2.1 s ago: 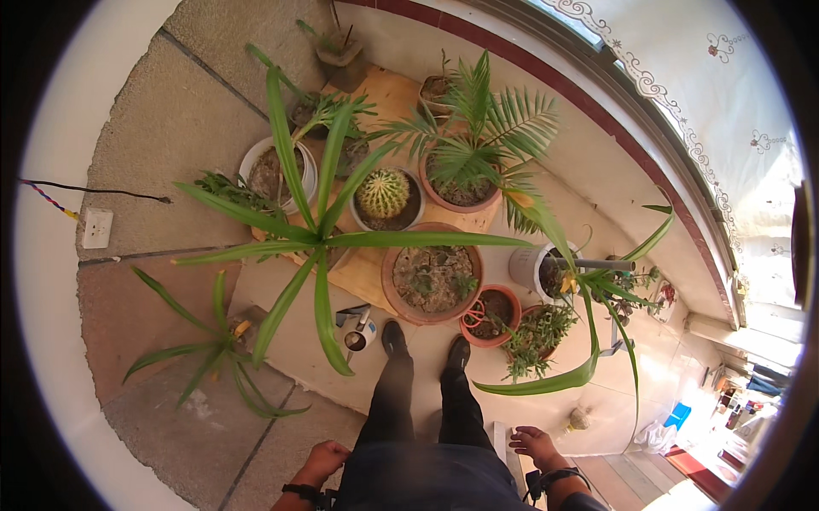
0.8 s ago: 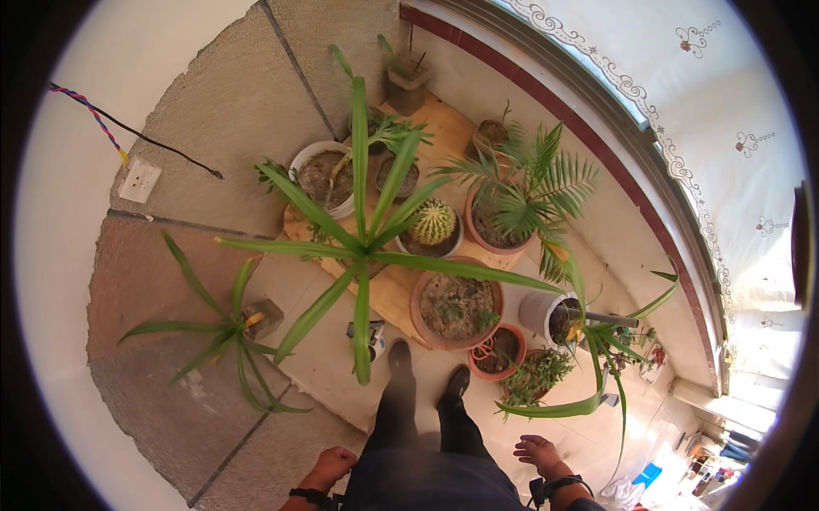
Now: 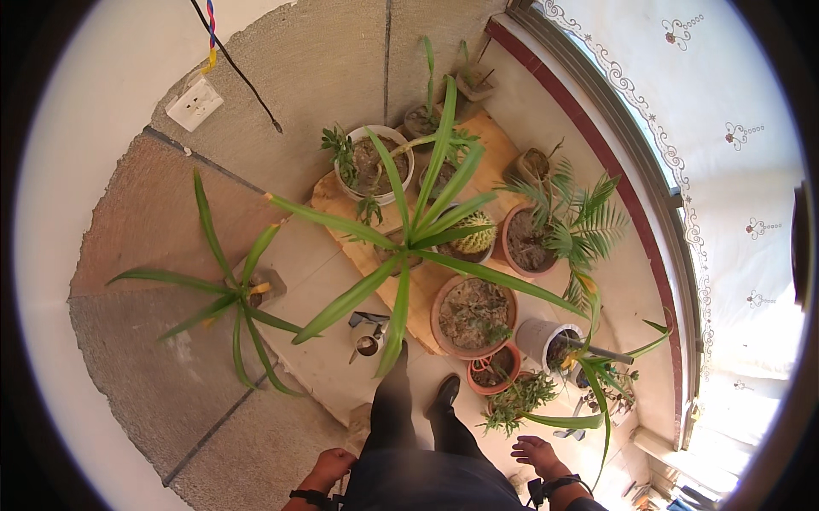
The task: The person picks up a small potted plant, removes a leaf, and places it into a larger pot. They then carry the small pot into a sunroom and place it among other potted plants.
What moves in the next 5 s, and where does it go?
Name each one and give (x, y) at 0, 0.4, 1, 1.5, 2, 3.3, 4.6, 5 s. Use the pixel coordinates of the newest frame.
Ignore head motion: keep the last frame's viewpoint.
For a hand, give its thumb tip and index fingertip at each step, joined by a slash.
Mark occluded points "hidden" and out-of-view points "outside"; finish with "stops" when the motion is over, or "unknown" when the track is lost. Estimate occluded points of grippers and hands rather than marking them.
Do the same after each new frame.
left hand: (354, 457)/(355, 461) (352, 457)/(354, 461) (343, 453)/(344, 454) (358, 451)/(354, 451) (400, 452)/(393, 454) (473, 427)/(468, 425) (599, 480)/(597, 475) (618, 485)/(617, 482)
right hand: (520, 444)/(518, 440) (519, 443)/(517, 439) (510, 453)/(507, 448) (509, 474)/(504, 469) (515, 498)/(511, 492) outside outside outside

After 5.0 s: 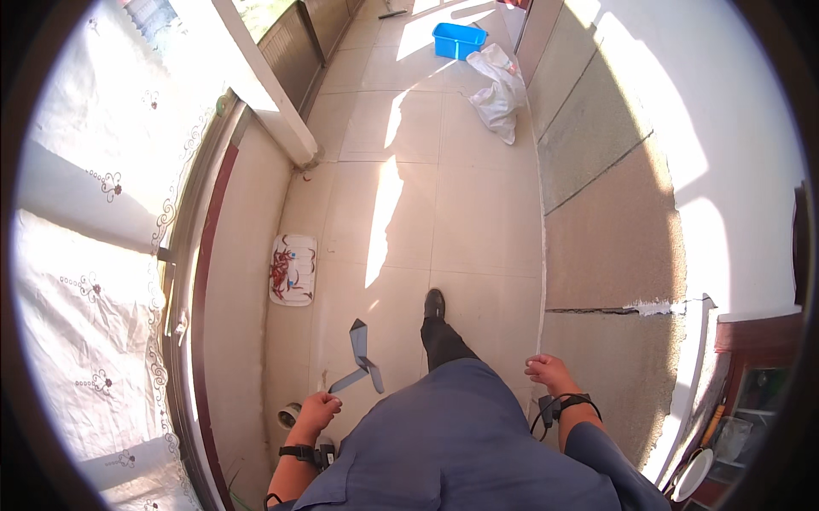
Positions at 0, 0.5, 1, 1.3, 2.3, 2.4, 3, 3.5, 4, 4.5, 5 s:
left hand: (339, 399)/(340, 401) (343, 232)/(337, 244) (370, 65)/(369, 71) (378, 39)/(377, 44) outside outside outside outside outside outside outside
right hand: (530, 360)/(527, 362) (515, 177)/(513, 184) (514, 102)/(513, 107) (498, 42)/(497, 47) outside outside outside outside outside outside outside

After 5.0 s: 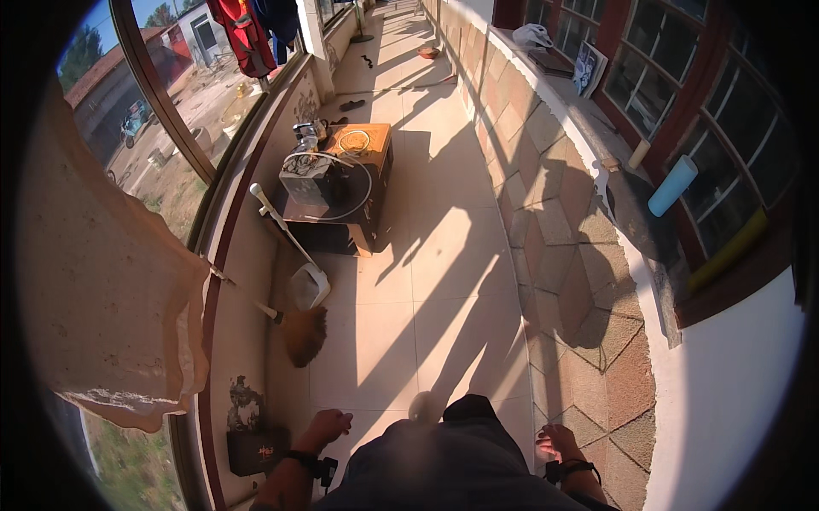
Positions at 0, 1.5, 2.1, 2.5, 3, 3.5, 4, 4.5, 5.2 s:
left hand: (351, 416)/(347, 426) (377, 102)/(377, 105) (376, 62)/(374, 67) (378, 45)/(377, 48) (380, 35)/(380, 38) (380, 22)/(380, 24) (383, 17)/(381, 19) (386, 7)/(385, 9) (388, 3)/(388, 5)
right hand: (544, 428)/(542, 429) (478, 108)/(477, 112) (450, 60)/(452, 66) (444, 49)/(446, 54) (435, 31)/(436, 34) (429, 26)/(430, 29) (422, 14)/(423, 16) (424, 12)/(425, 14) (420, 3)/(420, 5)

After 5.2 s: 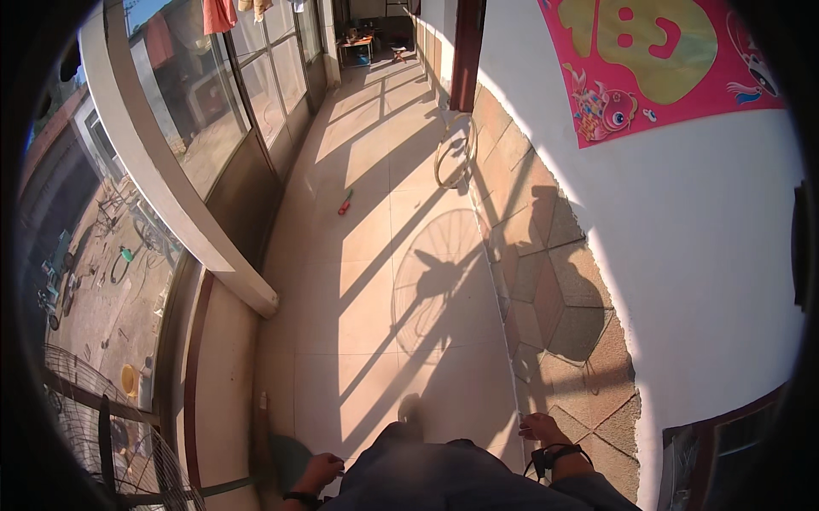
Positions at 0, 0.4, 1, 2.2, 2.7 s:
left hand: (341, 465)/(340, 467) (340, 300)/(337, 305) (340, 196)/(339, 206) (275, 68)/(270, 68) (258, 62)/(254, 56)
right hand: (522, 418)/(521, 421) (509, 320)/(509, 331) (451, 167)/(454, 174) (365, 93)/(367, 97) (328, 86)/(330, 89)

